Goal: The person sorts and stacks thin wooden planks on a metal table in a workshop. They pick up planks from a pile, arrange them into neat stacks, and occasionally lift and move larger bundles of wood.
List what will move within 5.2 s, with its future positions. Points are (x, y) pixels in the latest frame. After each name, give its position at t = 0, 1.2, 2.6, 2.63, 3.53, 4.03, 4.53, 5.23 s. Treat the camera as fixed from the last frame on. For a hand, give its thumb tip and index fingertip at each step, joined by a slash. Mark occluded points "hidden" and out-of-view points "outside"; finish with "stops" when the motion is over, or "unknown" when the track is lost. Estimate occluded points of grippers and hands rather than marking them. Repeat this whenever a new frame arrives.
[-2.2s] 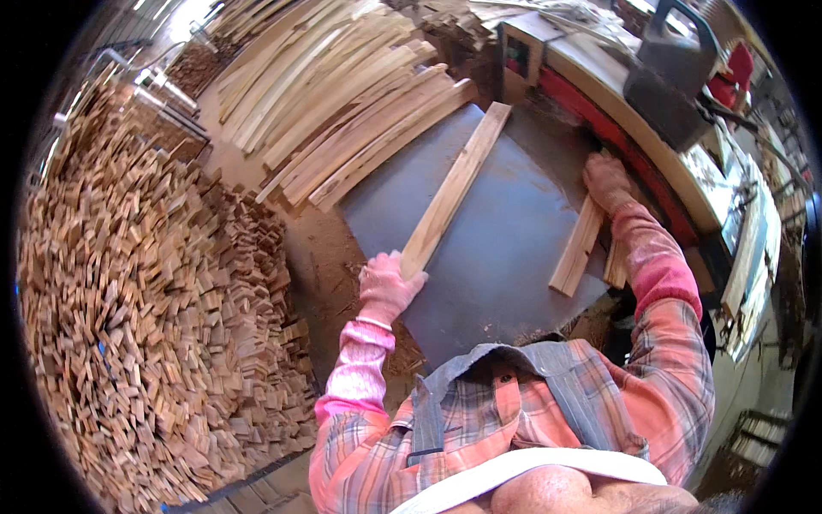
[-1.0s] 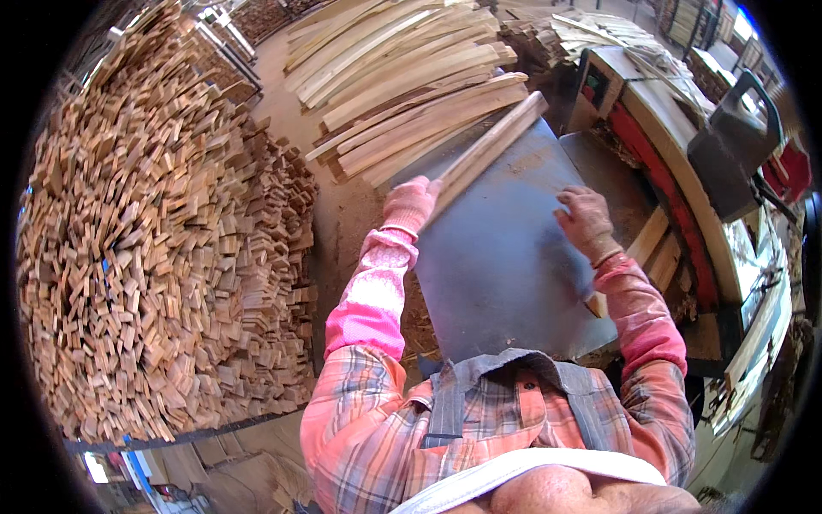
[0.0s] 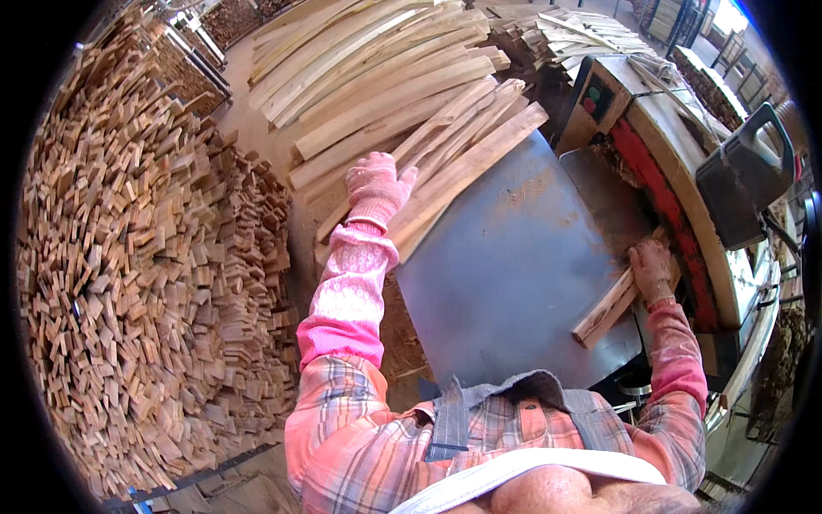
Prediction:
thin wooden plank: (619, 293) (664, 268) hidden hidden hidden hidden hidden hidden
thin wooden plank: (469, 173) (607, 291) (676, 295) (676, 295) hidden hidden hidden hidden
thin wooden plank: (424, 139) (449, 200) (619, 319) (599, 325) (646, 315) (691, 361) (691, 361) hidden
thin wooden plank: hidden (442, 166) (452, 182) (452, 182) (449, 161) (567, 289) (626, 326) (691, 384)
thin wooden plank: hidden (454, 167) (471, 191) (471, 191) (471, 191) (471, 191) (464, 177) (583, 314)
left hand: (413, 174)/(386, 162) (381, 249)/(352, 230) (510, 324)/(503, 299) (515, 326)/(508, 302) (384, 198)/(374, 206) (471, 279)/(469, 277) (417, 226)/(396, 210) (517, 331)/(511, 313)
right hand: (635, 252)/(638, 249) (614, 261)/(615, 253) (604, 268)/(610, 251) (594, 271)/(599, 251) (624, 273)/(627, 267) (553, 287)/(557, 259) (616, 275)/(617, 266) (551, 292)/(554, 272)

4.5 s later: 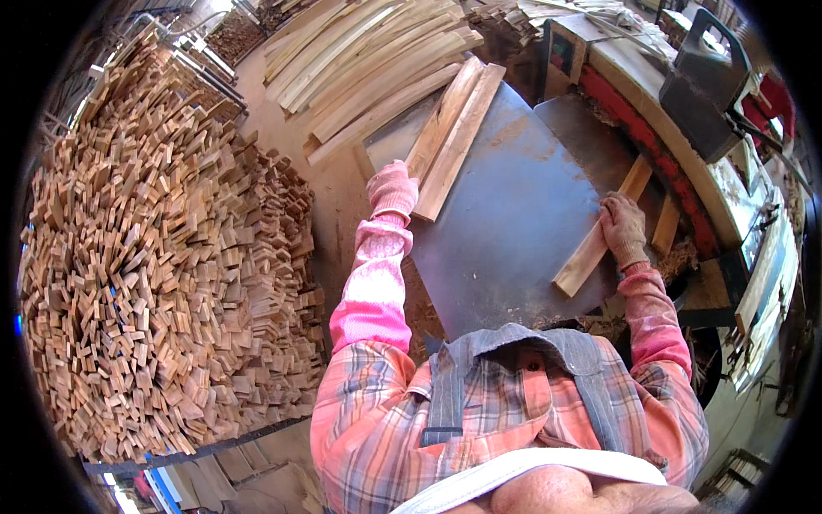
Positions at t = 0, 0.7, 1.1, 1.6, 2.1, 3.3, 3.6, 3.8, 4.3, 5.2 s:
thin wooden plank: (601, 229) (620, 196) (620, 196) (620, 196) hidden hidden hidden hidden hidden hidden
thin wooden plank: (441, 125) (547, 211) (610, 226) (640, 211) (640, 211) hidden hidden hidden hidden hidden
thin wooden plank: (460, 141) (460, 141) (501, 158) (556, 206) (588, 230) (633, 211) (633, 211) hidden hidden hidden
thin wooden plank: hidden (452, 144) (452, 144) (459, 134) (491, 189) (607, 189) (607, 189) hidden hidden hidden
thin wooden plank: hidden (419, 155) (419, 155) (419, 155) (419, 155) (527, 214) (571, 224) (583, 215) (609, 226) (646, 190)
thin wooden plank: hidden hidden hidden hidden hidden hidden hidden hidden (351, 73) (426, 75)
thin wooden plank: hidden hidden hidden hidden hidden (380, 115) (380, 115) (380, 115) (401, 135) (471, 154)
left hand: (413, 177)/(395, 167) (506, 256)/(500, 241) (497, 242)/(474, 207) (450, 200)/(425, 175) (471, 271)/(458, 243) (467, 235)/(449, 209) (299, 157)/(303, 163) (291, 139)/(291, 149) (346, 130)/(343, 144) (430, 121)/(408, 120)
right hand: (603, 207)/(604, 198) (536, 219)/(536, 202) (600, 213)/(603, 198) (549, 215)/(551, 198) (591, 218)/(595, 208) (518, 207)/(518, 193) (588, 203)/(592, 202) (603, 203)/(607, 200) (622, 203)/(628, 199) (629, 217)/(625, 202)

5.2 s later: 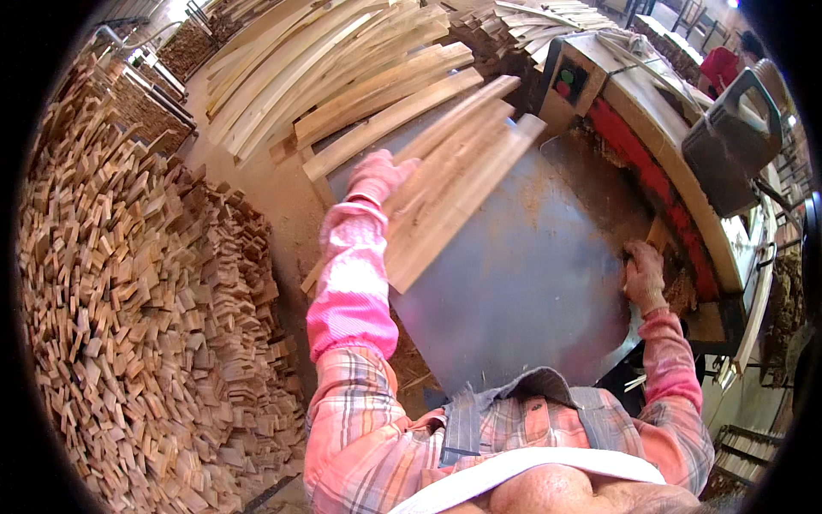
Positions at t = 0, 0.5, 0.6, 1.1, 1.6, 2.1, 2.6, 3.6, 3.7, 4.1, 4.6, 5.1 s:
thin wooden plank: (655, 240) (666, 254) (666, 254) hidden hidden hidden hidden hidden hidden hidden hidden hidden
thin wooden plank: (443, 128) (642, 243) (666, 305) (678, 353) (714, 349) (714, 349) (714, 349) hidden hidden hidden hidden hidden
thin wooden plank: hidden hidden hidden (548, 261) (632, 337) (653, 356) (634, 316) (704, 338) (704, 338) (704, 338) hidden hidden
thin wooden plank: hidden hidden hidden (671, 399) (671, 399) (671, 399) (535, 304) (658, 381) (656, 356) (724, 376) stops
thin wooden plank: (465, 203) (527, 243) (522, 247) (518, 251) (518, 251) (518, 251) (518, 251) (518, 251) (522, 245) (594, 301) (638, 316) (724, 390)
thin wooden plank: (430, 173) (507, 234) (489, 246) (484, 267) (484, 267) (484, 267) (484, 267) (484, 267) (484, 267) (484, 267) (487, 246) (618, 340)
left hand: (415, 164)/(385, 160) (485, 233)/(451, 208) (512, 267)/(482, 243) (432, 282)/(399, 245) (485, 314)/(486, 304) (534, 348)/(521, 315) (385, 325)/(367, 292) (512, 325)/(499, 291) (478, 308)/(456, 272) (524, 344)/(506, 314) (417, 296)/(383, 267) (490, 329)/(482, 295)
right hand: (632, 263)/(629, 247) (604, 274)/(602, 253) (591, 281)/(589, 258) (606, 264)/(608, 259) (607, 265)/(605, 254) (562, 295)/(562, 280) (607, 260)/(610, 253) (572, 282)/(572, 264) (595, 271)/(594, 257) (572, 275)/(572, 256) (618, 258)/(621, 253) (581, 271)/(583, 261)

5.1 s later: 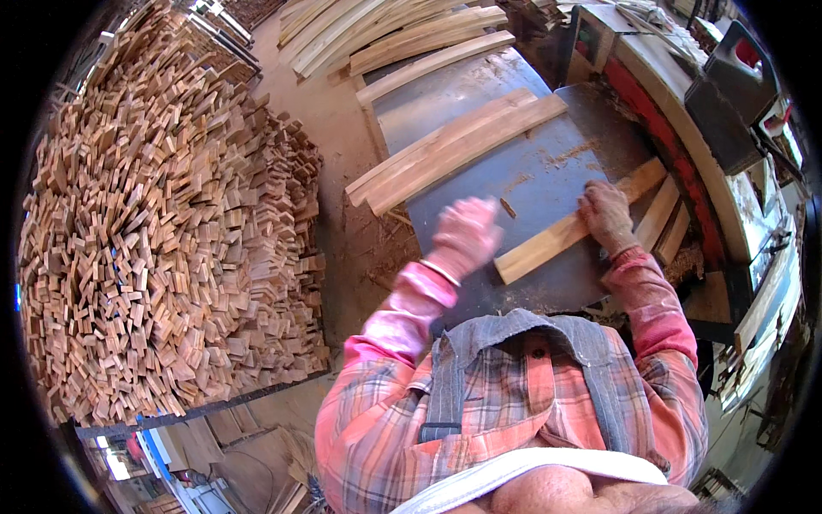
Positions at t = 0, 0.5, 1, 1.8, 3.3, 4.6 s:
thin wooden plank: (581, 221) (627, 222) (627, 222) (627, 222) hidden hidden
thin wooden plank: (469, 154) (473, 139) (540, 197) (623, 214) hidden hidden
thin wooden plank: (437, 144) (437, 144) (437, 144) (453, 149) (630, 213) (677, 205)
thin wooden plank: hidden hidden hidden hidden (433, 75) (587, 200)
left hand: (485, 233)/(482, 201) (383, 194)/(380, 177) (455, 236)/(460, 225) (397, 197)/(403, 202) (363, 77)/(349, 80) (504, 254)/(487, 221)
right hand: (581, 201)/(585, 195) (553, 191)/(552, 188) (501, 205)/(502, 192) (592, 188)/(598, 184) (626, 197)/(628, 188) (552, 223)/(556, 203)

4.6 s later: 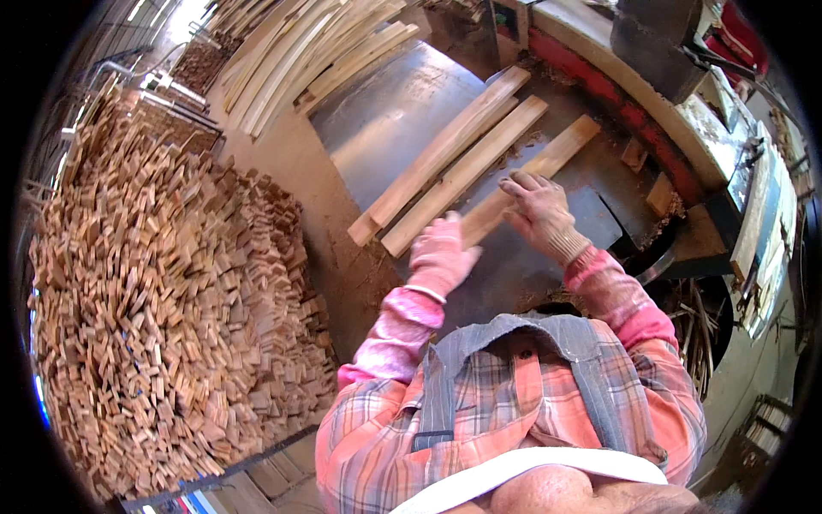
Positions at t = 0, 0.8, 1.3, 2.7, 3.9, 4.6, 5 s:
thin wooden plank: (529, 180) (634, 179) (634, 179) hidden hidden hidden hidden
thin wooden plank: (465, 175) (553, 187) (584, 189) (640, 172) hidden hidden hidden
thin wooden plank: (447, 144) (447, 144) (448, 124) (593, 168) (593, 168) hidden hidden
thin wooden plank: (437, 170) (437, 170) (437, 170) (416, 165) (579, 188) (587, 188) (587, 188)
left hand: (475, 253)/(452, 226) (499, 262)/(480, 228) (406, 199)/(396, 189) (359, 204)/(372, 220) (511, 279)/(503, 244) (437, 281)/(433, 255) (338, 318)/(334, 302)
right hand: (513, 210)/(512, 190) (529, 198)/(526, 178) (582, 168)/(585, 164) (533, 153)/(537, 146) (555, 177)/(558, 173) (491, 226)/(497, 214) (479, 186)/(497, 183)

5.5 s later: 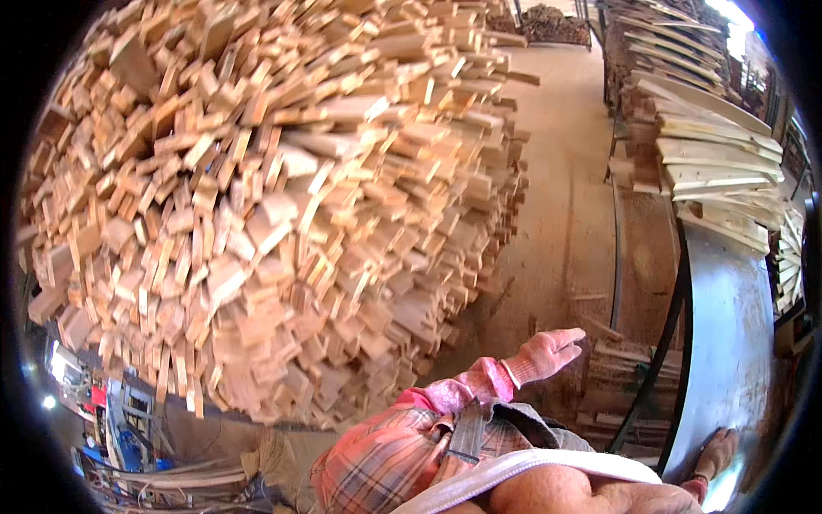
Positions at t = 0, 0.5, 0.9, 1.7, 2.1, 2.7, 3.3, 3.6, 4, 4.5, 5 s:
large bundle of wooden planks: (713, 154) (713, 154) (713, 154) (702, 157) (708, 168) (708, 174) (710, 194) (703, 189) (704, 198) (716, 208) (720, 227)
left hand: (580, 353)/(584, 336) (596, 184)/(595, 182) (611, 94)/(615, 103) (643, 106)/(649, 106) (640, 84)/(649, 96) (662, 92)/(667, 110) (680, 102)/(684, 113) (677, 99)/(681, 110) (684, 104)/(689, 119) (700, 120)/(706, 137) (720, 130)/(726, 147)
right hand: (724, 434)/(728, 437) (720, 360)/(730, 353) (731, 266)/(734, 266) (739, 232)/(727, 235) (737, 240)/(725, 240) (741, 258)/(730, 252) (748, 313)/(750, 326) (757, 305)/(747, 315) (756, 310)/(749, 305) (734, 317)/(731, 316) (736, 340)/(737, 335)

